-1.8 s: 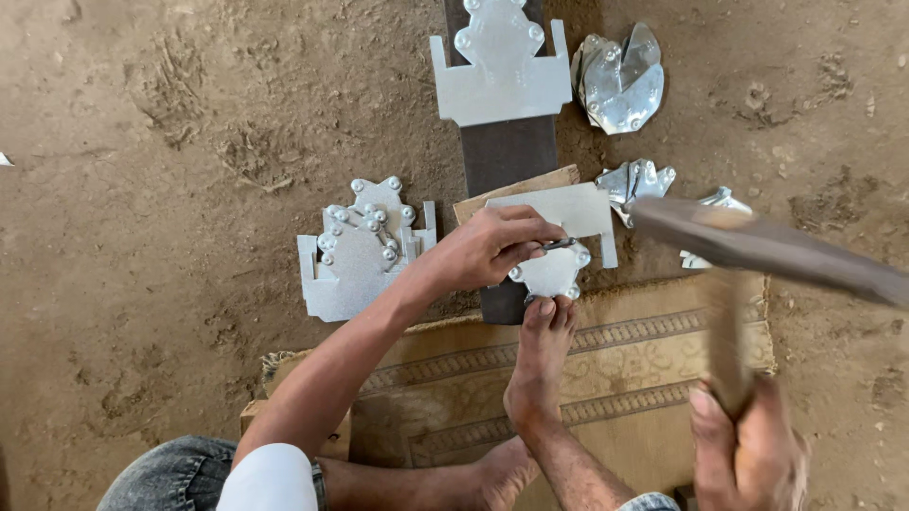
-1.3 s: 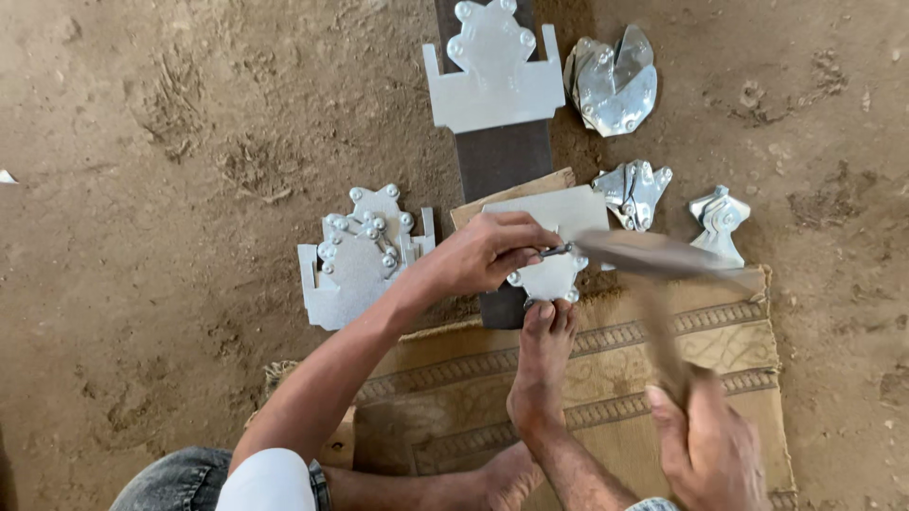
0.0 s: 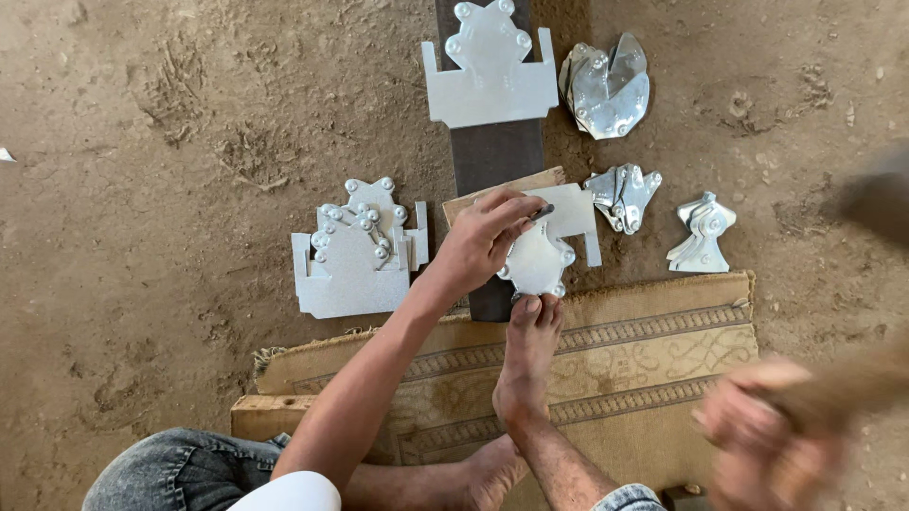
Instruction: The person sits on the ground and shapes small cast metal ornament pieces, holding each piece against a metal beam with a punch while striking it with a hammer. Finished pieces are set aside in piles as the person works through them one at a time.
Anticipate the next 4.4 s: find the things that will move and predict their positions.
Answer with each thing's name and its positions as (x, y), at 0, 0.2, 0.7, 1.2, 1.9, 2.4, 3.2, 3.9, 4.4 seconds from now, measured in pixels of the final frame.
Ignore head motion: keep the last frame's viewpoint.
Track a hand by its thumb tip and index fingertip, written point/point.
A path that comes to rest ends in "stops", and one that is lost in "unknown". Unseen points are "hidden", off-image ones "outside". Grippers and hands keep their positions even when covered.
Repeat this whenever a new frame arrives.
hammer with wooden handle: (866, 326) (682, 234) (748, 288) (601, 359) (601, 359) (600, 340) (704, 341) (655, 320) (715, 360)
thin metal punch: (540, 213) (543, 216) (543, 221) (414, 275) (422, 264) (478, 208) (562, 270) stops
flat metal ornament plate with star top: (543, 237) (543, 237) (543, 237) (543, 237) (514, 223) (525, 230) stops
left hand: (525, 226)/(542, 203) (525, 229)/(543, 207) (530, 234)/(543, 215) (440, 265)/(439, 271) (454, 267)/(446, 251) (479, 216)/(478, 186) (531, 276)/(568, 259) (537, 279)/(567, 260) (536, 283)/(567, 264)
right hand: (725, 381)/(733, 379) (669, 348)/(686, 354) (660, 352)/(679, 364) (621, 360)/(625, 360) (560, 220)/(564, 204) (578, 383)/(603, 368) (670, 409)/(676, 403) (657, 410)/(671, 405) (666, 418)/(674, 423)

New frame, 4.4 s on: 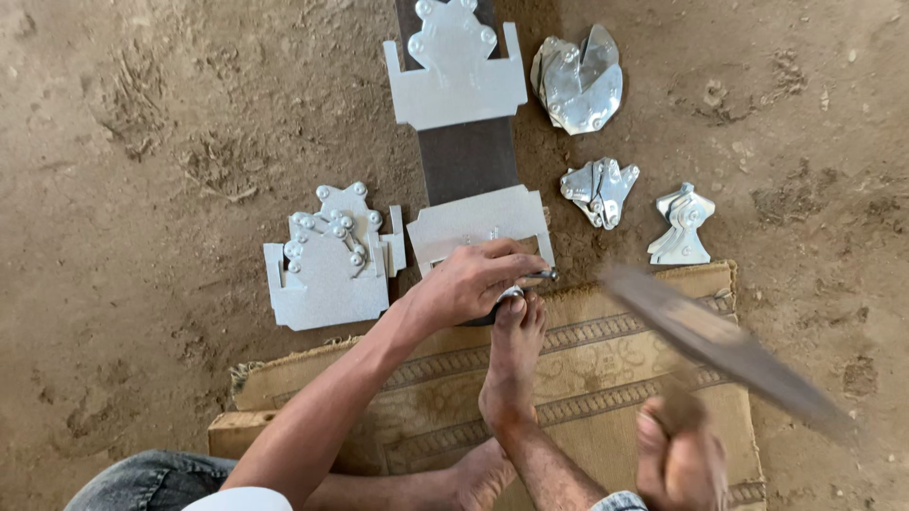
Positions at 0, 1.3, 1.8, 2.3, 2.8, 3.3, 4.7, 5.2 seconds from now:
hammer with wooden handle: (696, 355) (830, 399) (595, 365) (602, 362) (666, 329) (629, 311) (646, 309) (814, 386)
thin metal punch: (541, 275) (477, 358) (470, 356) (480, 389) (528, 258) (534, 270) (498, 278) (499, 276)
left hand: (515, 284)/(545, 264) (515, 263)/(533, 258) (453, 378)/(472, 369) (462, 391)/(467, 384) (512, 271)/(529, 253) (511, 278)/(535, 260) (483, 289)/(500, 269) (485, 288)/(499, 269)
right hand: (650, 415)/(659, 419) (708, 466)/(694, 456) (594, 410)/(613, 406) (599, 415)/(616, 410) (653, 442)/(650, 433) (667, 409)/(669, 415) (516, 302)/(505, 298) (514, 301)/(504, 299)

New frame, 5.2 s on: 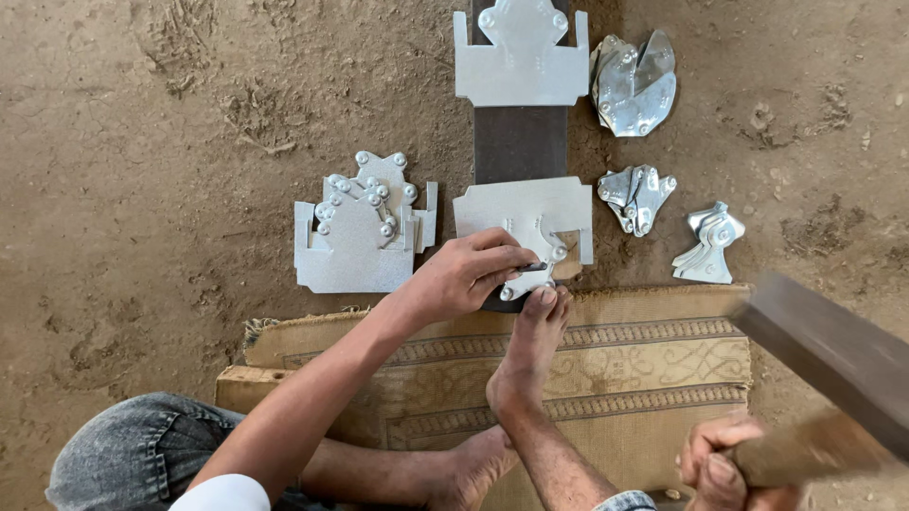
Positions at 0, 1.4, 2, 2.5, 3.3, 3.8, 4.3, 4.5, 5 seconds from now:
hammer with wooden handle: (845, 412) (830, 374) (670, 316) (663, 358) (674, 359) stops
thin metal punch: (533, 265) (530, 259) (511, 261) (530, 167) hidden hidden hidden hidden hidden
flat metal ornament plate with star top: (525, 227) (525, 227) (525, 227) (567, 197) (521, 55) stops
flat metal ornament plate with star top: (354, 246) (354, 246) (354, 246) (354, 246) (356, 250) (350, 261) (588, 256) (588, 274) (618, 264)
left hand: (515, 276)/(534, 259) (517, 269)/(533, 250) (519, 266)/(528, 248) (551, 189)/(524, 175) (358, 246)/(361, 181) (331, 252)/(327, 237) (541, 301)/(526, 288) (531, 283)/(491, 221) (580, 248)/(551, 243)
right hand: (545, 292)/(529, 291) (546, 291)/(527, 292) (547, 293)/(526, 294) (539, 296)/(522, 299) (542, 295)/(528, 312) (536, 283)/(537, 281) (580, 271)/(589, 237) (580, 243)/(589, 211) (592, 248)/(609, 208)

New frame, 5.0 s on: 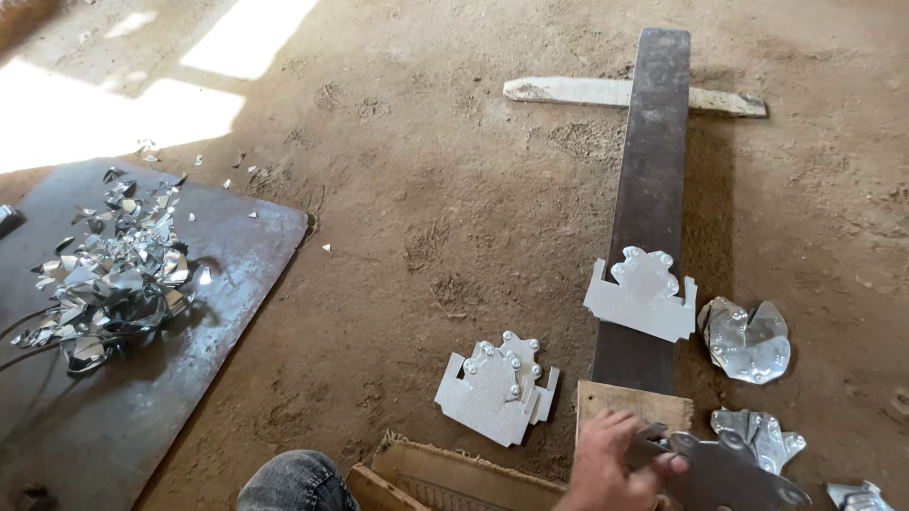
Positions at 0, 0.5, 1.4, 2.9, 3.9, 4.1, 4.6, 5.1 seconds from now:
hammer with wooden handle: outside outside outside (719, 485) (740, 397) (706, 403) (817, 429) (741, 411)
thin metal punch: hidden (559, 460) (518, 350) (628, 383) (632, 390) (634, 388) (639, 394) (642, 397)
flat metal ornament plate with star top: (717, 476) (644, 505) (642, 427) stops
left hand: (682, 457)/(655, 447) (583, 475)/(577, 481) (527, 321)/(534, 325) (620, 394)/(629, 373) (619, 399)/(634, 380) (619, 402)/(635, 381) (620, 404)/(637, 383) (622, 408)/(640, 387)
right hand: (703, 477)/(719, 436) outside/(700, 506) outside outside outside outside outside outside

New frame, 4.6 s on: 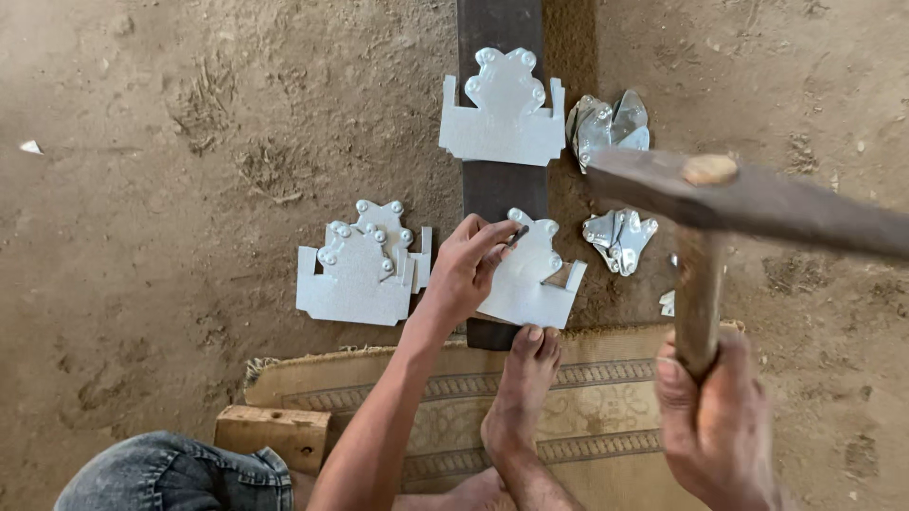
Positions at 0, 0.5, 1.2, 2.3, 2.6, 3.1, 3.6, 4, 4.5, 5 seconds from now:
hammer with wooden handle: (702, 248) (624, 243) (697, 254) (595, 275) (611, 285) (714, 290) (605, 292) (620, 298) (797, 325) (716, 342)
thin metal punch: (517, 234) (520, 237) (523, 245) (530, 255) (532, 259) (535, 263) (534, 267) stops
left hand: (499, 249)/(514, 224) (503, 253)/(517, 228) (510, 257)/(523, 235) (518, 267)/(533, 246) (520, 271)/(534, 250) (522, 276)/(537, 254) (519, 277)/(535, 256) (516, 269)/(527, 252) (522, 276)/(532, 261) (524, 278)/(536, 261)
right hand: (657, 349)/(671, 347) (644, 361)/(661, 351) (671, 359)/(686, 354) (647, 381)/(662, 372) (652, 382)/(658, 383) (681, 400)/(699, 386) (639, 403)/(656, 394) (632, 410)/(648, 395) (715, 450)/(712, 467) (648, 412)/(670, 405)

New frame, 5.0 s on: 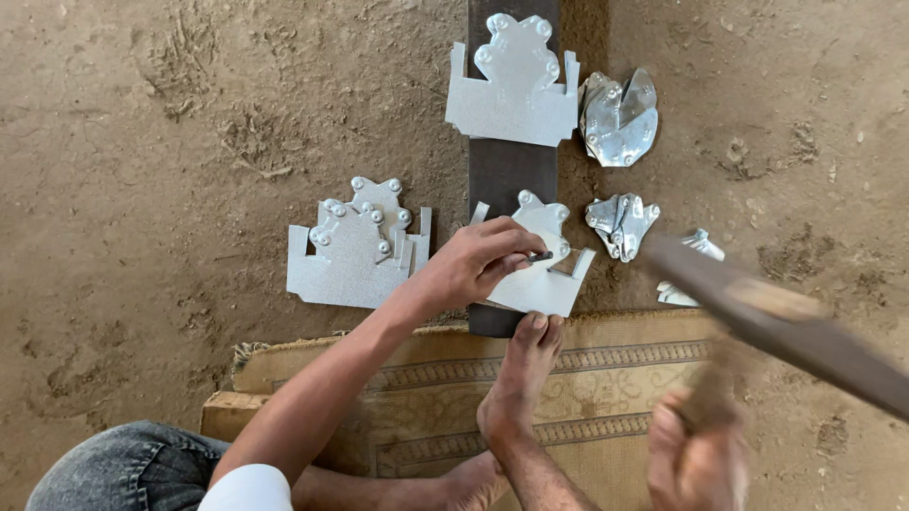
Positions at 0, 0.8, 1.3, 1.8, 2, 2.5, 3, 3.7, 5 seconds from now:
hammer with wooden handle: (746, 341) (646, 426) (646, 426) (646, 426) (646, 426) (617, 371) (704, 363) (602, 311) (710, 254)
thin metal punch: (538, 257) hidden hidden hidden hidden (418, 205) (507, 188) (510, 195) (545, 229)
flat metal ornament plate with star top: (534, 268) (521, 269) (560, 284) (530, 294) (529, 278) (543, 251) stops
left hand: (530, 264)/(543, 247) (600, 265)/(584, 247) (623, 298)/(617, 288) (473, 315)/(436, 291) (479, 313)/(437, 258) (403, 183)/(409, 168) (506, 197)/(512, 158) (514, 208)/(523, 178) (523, 241)/(547, 219)
right hand: (650, 401)/(670, 393) (610, 417)/(620, 421) (602, 326)/(607, 304) (559, 281)/(580, 258) (555, 265)/(560, 243) (596, 347)/(622, 327) (652, 439)/(652, 437) (585, 380)/(597, 379) (682, 358)/(698, 349)

